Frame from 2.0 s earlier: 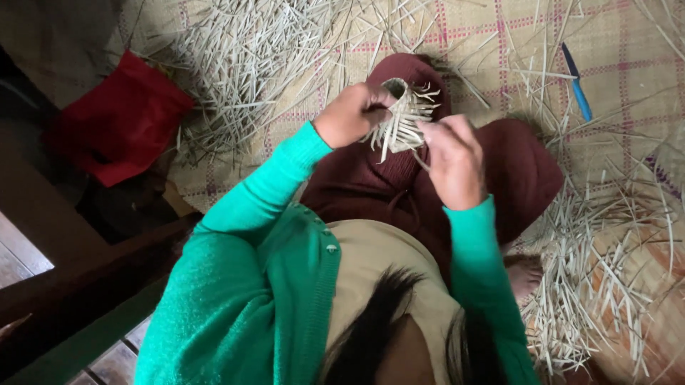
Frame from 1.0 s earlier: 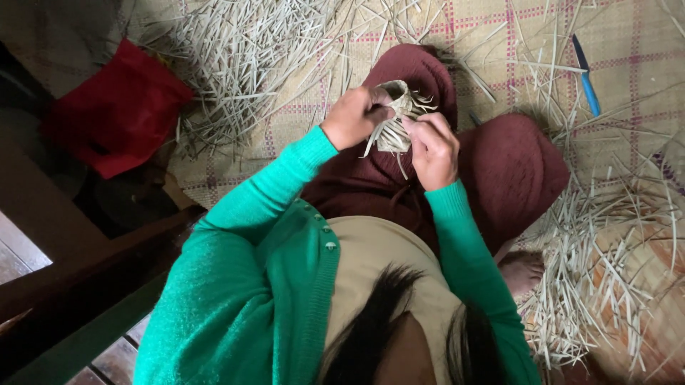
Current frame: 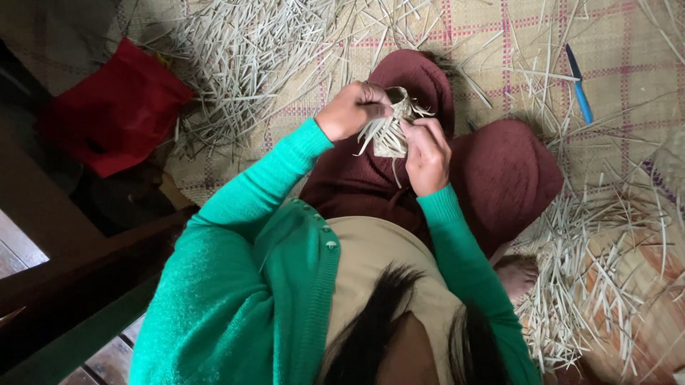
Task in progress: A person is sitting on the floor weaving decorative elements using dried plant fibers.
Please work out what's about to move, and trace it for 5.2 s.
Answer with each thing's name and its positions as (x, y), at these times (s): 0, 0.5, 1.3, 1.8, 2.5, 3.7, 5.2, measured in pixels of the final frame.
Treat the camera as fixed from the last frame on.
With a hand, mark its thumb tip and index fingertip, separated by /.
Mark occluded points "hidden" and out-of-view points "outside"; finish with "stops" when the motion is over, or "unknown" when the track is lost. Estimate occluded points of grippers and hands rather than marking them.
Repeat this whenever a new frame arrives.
small woven fiber basket: (393, 122) (408, 113) stops
left hand: (387, 113)/(388, 118) (399, 119)/(405, 105) (387, 104)/(385, 93) (391, 111)/(387, 104) (388, 116)/(390, 116) (390, 117)/(391, 114) (399, 114)/(393, 101)
right hand: (407, 130)/(399, 125) (424, 125)/(416, 119) (415, 130)/(407, 118) (412, 133)/(403, 122) (411, 127)/(410, 128) (411, 125)/(410, 126) (416, 123)/(411, 119)

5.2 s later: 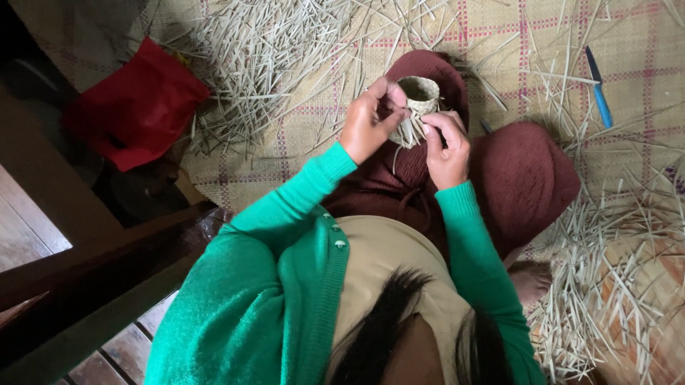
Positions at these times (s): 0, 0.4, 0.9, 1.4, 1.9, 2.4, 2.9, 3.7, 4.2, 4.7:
small woven fiber basket: (414, 109) (411, 111) (410, 108) (406, 107) (412, 108) (410, 97) (406, 101) (378, 134) (391, 117) (396, 109)
thin metal weaving tool: (441, 138) hidden hidden hidden (443, 129) (438, 123) (463, 129) (428, 141) (430, 129) (436, 137)
left hand: (408, 113)/(403, 100) (409, 125)/(414, 97) (402, 111)/(405, 97) (402, 112)/(400, 107) (411, 120)/(399, 108) (410, 126)/(410, 114) (397, 117)/(400, 112) (369, 116)/(364, 127) (384, 122)/(386, 120) (383, 110)/(386, 107)
right hand: (426, 122)/(420, 118) (427, 125)/(417, 118) (432, 129)/(413, 113) (433, 132)/(415, 120) (418, 121)/(427, 114) (413, 118)/(418, 119) (439, 115)/(446, 106) (410, 133)/(405, 132) (407, 129)/(411, 128) (419, 132)/(423, 130)

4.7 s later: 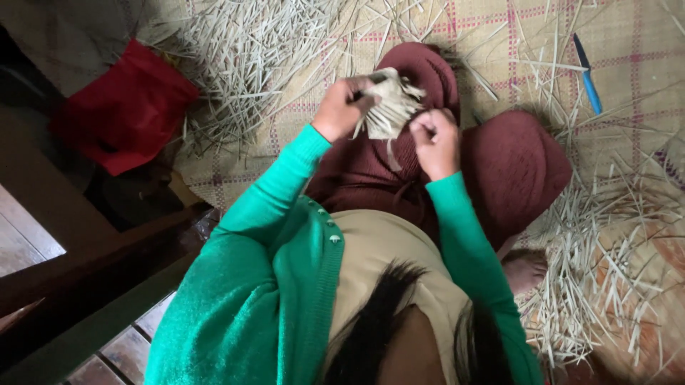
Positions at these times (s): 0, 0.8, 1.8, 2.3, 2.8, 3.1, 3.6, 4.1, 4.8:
small woven fiber basket: (389, 104) (389, 104) (377, 121) (380, 121) (387, 109) (390, 109) (392, 106) (394, 110) (400, 117)
thin metal weaving tool: (429, 130) (418, 115) hidden hidden hidden hidden hidden hidden hidden
left hand: (375, 105)/(379, 102) (383, 108)/(394, 104) (369, 110)/(374, 115) (377, 126)/(379, 118) (387, 125)/(389, 112) (387, 127)/(388, 115) (392, 124)/(387, 120) (391, 125)/(386, 119) (394, 132)/(393, 121)
right hand: (413, 126)/(416, 124) (389, 112)/(395, 109) (401, 132)/(384, 124) (406, 122)/(400, 113) (408, 128)/(396, 119) (408, 131)/(398, 121) (409, 128)/(399, 119) (410, 122)/(396, 114) (420, 126)/(407, 118)

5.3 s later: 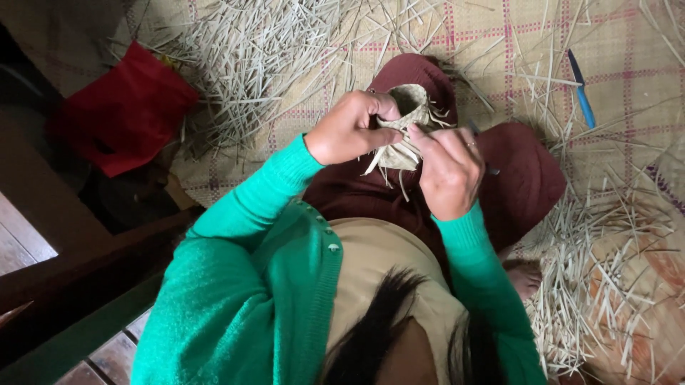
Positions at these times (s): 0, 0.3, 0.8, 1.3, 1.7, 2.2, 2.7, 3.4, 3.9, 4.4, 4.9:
small woven fiber basket: (404, 125) (401, 135) (401, 154) (410, 129) (392, 116) (389, 115) (388, 116) (388, 120) stops
thin metal weaving tool: (488, 169) (489, 152) (460, 158) (471, 131) hidden hidden hidden hidden hidden hidden hidden
left hand: (394, 139)/(392, 129) (398, 147)/(397, 141) (398, 156)/(409, 145) (405, 133)/(414, 124) (384, 123)/(389, 114) (383, 113)/(383, 119) (382, 115)/(381, 120) (381, 111)/(373, 126) stops
right hand: (421, 133)/(407, 130) (417, 138)/(403, 133) (423, 151)/(428, 147) (426, 132)/(445, 117) (414, 140)/(396, 125) (411, 138)/(397, 122) (402, 131)/(390, 119) (406, 131)/(390, 121) (399, 130)/(384, 121) stops

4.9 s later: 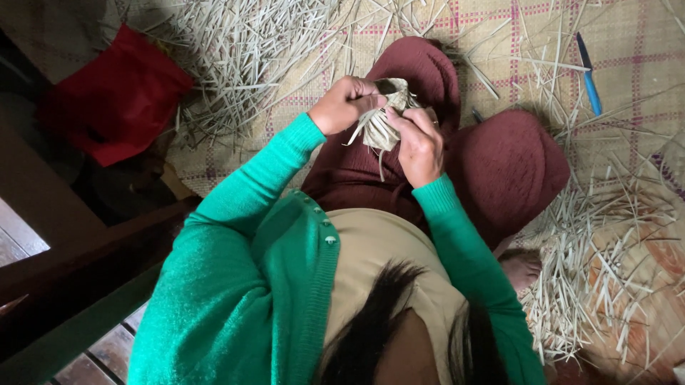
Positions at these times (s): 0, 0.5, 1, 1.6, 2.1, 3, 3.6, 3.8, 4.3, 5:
left hand: (380, 102)/(372, 117) (382, 99)/(372, 114) (387, 114)/(385, 106) (386, 101)/(379, 110) (387, 102)/(384, 107) (379, 95)/(378, 105) (383, 96)/(385, 103) (378, 100)/(382, 108) (376, 102)/(381, 104) (378, 113)/(394, 81)
right hand: (398, 119)/(383, 111) (400, 117)/(387, 105) (410, 123)/(397, 115) (411, 126)/(401, 109) (407, 123)/(397, 106) (410, 128)/(394, 114) (408, 120)/(395, 111) (407, 122)/(399, 115) (406, 123)/(398, 117) (411, 121)/(409, 112)

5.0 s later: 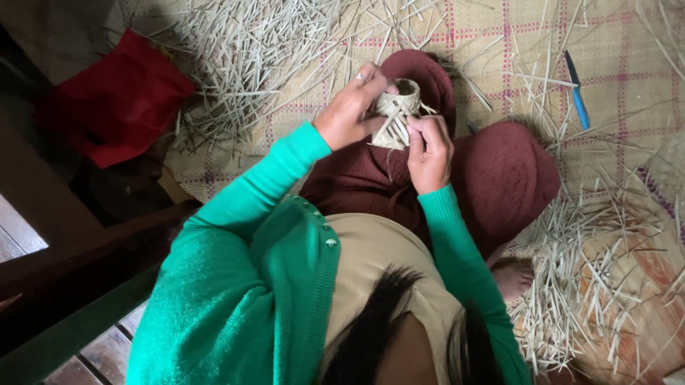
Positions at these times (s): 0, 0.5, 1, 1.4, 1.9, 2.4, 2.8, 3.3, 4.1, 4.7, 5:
left hand: (379, 122)/(395, 91) (391, 104)/(388, 99) (381, 90)/(383, 82) (383, 105)/(387, 103) (376, 99)/(375, 100) (385, 108)/(383, 105) (389, 107)/(386, 105) (389, 108)/(386, 106) (381, 108)/(385, 105) stops

